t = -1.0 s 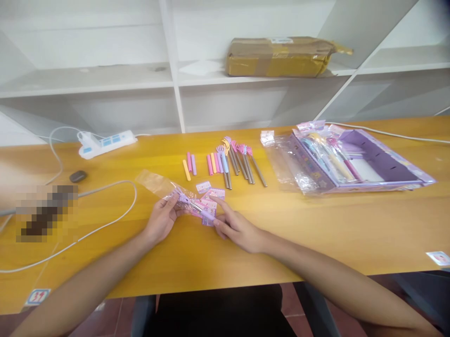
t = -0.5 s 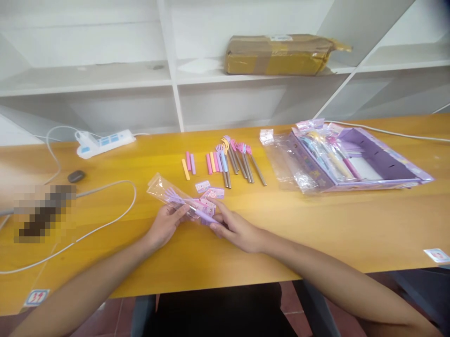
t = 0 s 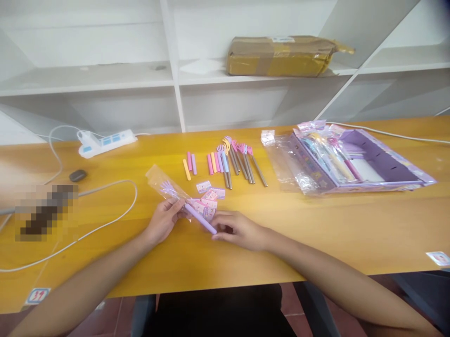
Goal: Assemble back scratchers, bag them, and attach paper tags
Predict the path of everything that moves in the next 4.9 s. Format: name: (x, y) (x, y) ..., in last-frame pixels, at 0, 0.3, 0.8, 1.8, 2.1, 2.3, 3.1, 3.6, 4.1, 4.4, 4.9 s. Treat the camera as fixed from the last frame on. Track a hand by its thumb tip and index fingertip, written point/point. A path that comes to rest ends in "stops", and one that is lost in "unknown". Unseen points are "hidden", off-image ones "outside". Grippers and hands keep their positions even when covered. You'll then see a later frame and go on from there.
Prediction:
purple back scratcher: (188, 208) (187, 211) (190, 209) (180, 198) (186, 203) (184, 198) (184, 205) (186, 207) (189, 211) stops
clear plastic bag: (177, 195) (169, 193) (184, 195) (177, 195) (186, 204) (181, 193) (178, 200) (181, 202) (185, 209) stops
left hand: (184, 200)/(188, 205) (199, 220)/(203, 226) (210, 244)/(214, 245) (198, 222)/(202, 228) (198, 219)/(203, 216) (204, 227)/(205, 227) (200, 226)/(205, 235) (206, 233)/(206, 239) (206, 235)/(204, 249) (208, 240)/(206, 252) (208, 240)/(207, 252)
right hand: (211, 240)/(210, 234) (209, 248)/(206, 226) (202, 256)/(202, 227) (212, 249)/(203, 225) (215, 236)/(208, 236) (213, 235)/(207, 234) (209, 226)/(208, 212) (208, 227)/(207, 214) (210, 235)/(220, 237) (210, 234)/(215, 235) (210, 241)/(219, 239)

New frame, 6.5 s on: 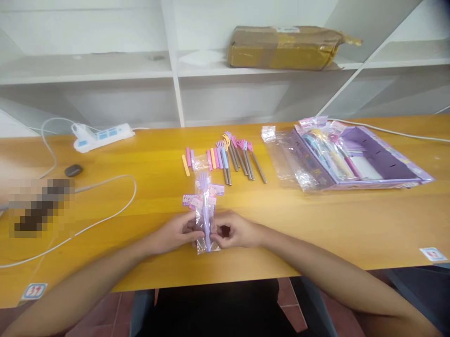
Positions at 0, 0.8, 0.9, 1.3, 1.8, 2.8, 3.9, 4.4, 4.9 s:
purple back scratcher: (206, 213) (212, 244) (213, 250) (212, 263) (211, 261) (213, 263) stops
clear plastic bag: (205, 206) (212, 246) (213, 251) (212, 261) (211, 259) (213, 261) stops
left hand: (206, 236)/(209, 226) (207, 247)/(206, 242) (203, 229)/(205, 226) (199, 219)/(197, 212) (196, 210)/(197, 206) (198, 220)/(202, 206) (193, 220)/(208, 197) (189, 217)/(210, 200) (190, 217)/(211, 201)
right hand: (213, 241)/(220, 240) (208, 222)/(208, 226) (206, 234)/(207, 234) (208, 256)/(213, 258) (210, 221)/(208, 201) (215, 215)/(213, 215) (222, 201)/(214, 190) (224, 198)/(228, 194) (223, 200)/(223, 195)

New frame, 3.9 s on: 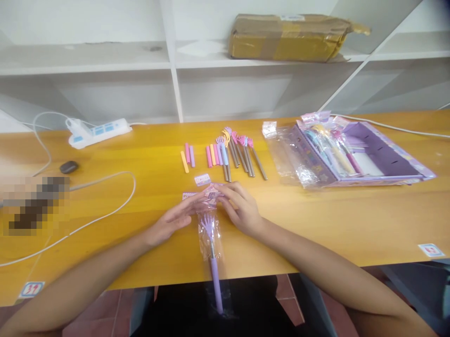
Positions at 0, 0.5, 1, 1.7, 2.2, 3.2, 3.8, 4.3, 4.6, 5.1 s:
purple back scratcher: (213, 259) (214, 259) (215, 260) (215, 260) (214, 261) (214, 262) (212, 263) (211, 263) (214, 267) (211, 270)
clear plastic bag: (213, 256) (214, 256) (215, 257) (215, 258) (214, 259) (214, 259) (212, 260) (211, 261) (214, 264) (211, 267)
pink and purple paper tag: (208, 201) (210, 203) (210, 204) (209, 207) (208, 208) (209, 209) (207, 213) (204, 214) stops
left hand: (192, 218)/(207, 194) (188, 215)/(210, 198) (189, 215)/(210, 199) (186, 214)/(210, 197) (185, 211)/(208, 195) (194, 222)/(202, 228) (193, 220)/(206, 205) (192, 216)/(204, 208) (193, 219)/(203, 215) (201, 218)/(196, 216)
right hand: (222, 199)/(214, 187) (224, 196)/(228, 191) (223, 197)/(223, 192) (218, 208)/(206, 206) (220, 208)/(206, 203) (223, 210)/(206, 206) (222, 214)/(207, 213) (215, 218)/(206, 215) (219, 220)/(212, 221) (215, 226)/(206, 225)

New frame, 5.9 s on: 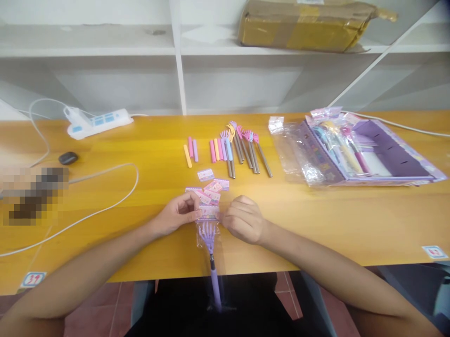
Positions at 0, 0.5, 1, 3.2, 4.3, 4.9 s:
purple back scratcher: (212, 265) (213, 261) (211, 263) (352, 146) (352, 146) hidden
clear plastic bag: (212, 261) (213, 257) (211, 259) (351, 143) (351, 143) hidden
pink and purple paper tag: (208, 213) (204, 203) (201, 206) hidden hidden hidden
pink-claw metal back scratcher: (262, 156) (262, 156) (262, 156) (262, 156) (269, 153) (274, 152)
left hand: (203, 213)/(194, 211) (202, 209)/(205, 197) (204, 211)/(207, 213) (193, 200)/(202, 206) (190, 196)/(194, 204) (187, 140)/(191, 140)
right hand: (222, 217)/(225, 226) (219, 212)/(210, 211) (215, 214)/(210, 215) (372, 153)/(373, 159) (261, 149)/(266, 152) (263, 147)/(265, 151)

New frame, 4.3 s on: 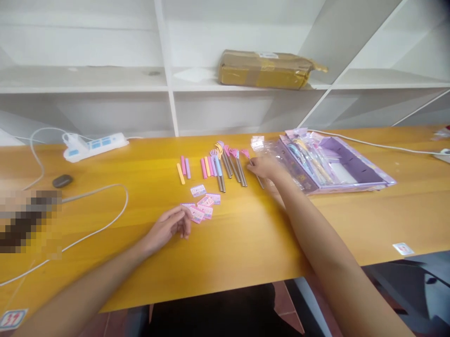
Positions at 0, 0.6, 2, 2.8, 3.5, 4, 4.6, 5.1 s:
pink-claw metal back scratcher: (254, 169) (258, 169) (249, 198) (243, 195) (248, 195) stops
pink handle sleeve: (184, 166) (184, 166) (206, 216) (205, 217) (201, 213) (210, 213) (205, 212) (204, 209)
yellow handle sleeve: (181, 174) (181, 176) (164, 180) stops
left hand: (186, 212)/(190, 220) (182, 160)/(185, 160) (204, 219)/(207, 224) (205, 221)/(207, 219) (198, 213)/(195, 213) (201, 217)/(199, 216) (201, 213)/(205, 211) (199, 210)/(202, 211)
right hand: (248, 166)/(252, 168) (249, 164)/(252, 167) (241, 181)/(238, 195) (244, 181)/(239, 193) (248, 179)/(243, 191) (249, 178)/(244, 189) (255, 178)/(243, 192) (253, 180)/(241, 193)

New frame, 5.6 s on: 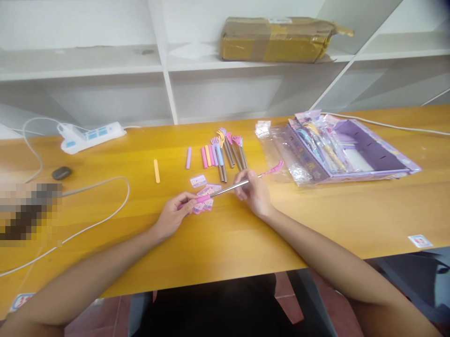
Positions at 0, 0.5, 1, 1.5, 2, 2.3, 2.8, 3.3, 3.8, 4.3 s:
pink-claw metal back scratcher: (245, 183) (245, 184) (245, 184) (246, 178) (240, 178) (239, 179) (237, 187) (232, 192) (231, 195) (231, 197)
pink handle sleeve: (200, 199) (200, 200) (197, 206) (193, 197) (191, 198) (190, 199) (191, 200) (192, 202) stops
left hand: (197, 201)/(200, 201) (196, 202)/(199, 204) (200, 209)/(201, 204) (194, 201)/(193, 198) (193, 198)/(191, 198) (193, 199)/(191, 199) (195, 200)/(191, 200) (196, 202)/(193, 201) stops
right hand: (250, 169)/(237, 184) (247, 174)/(233, 188) (261, 160)/(250, 169) (268, 155)/(265, 164) (259, 158)/(249, 163) (259, 162)/(246, 163) (255, 172)/(243, 171) (247, 179)/(236, 179) (245, 183)/(234, 184) (245, 187)/(234, 187)

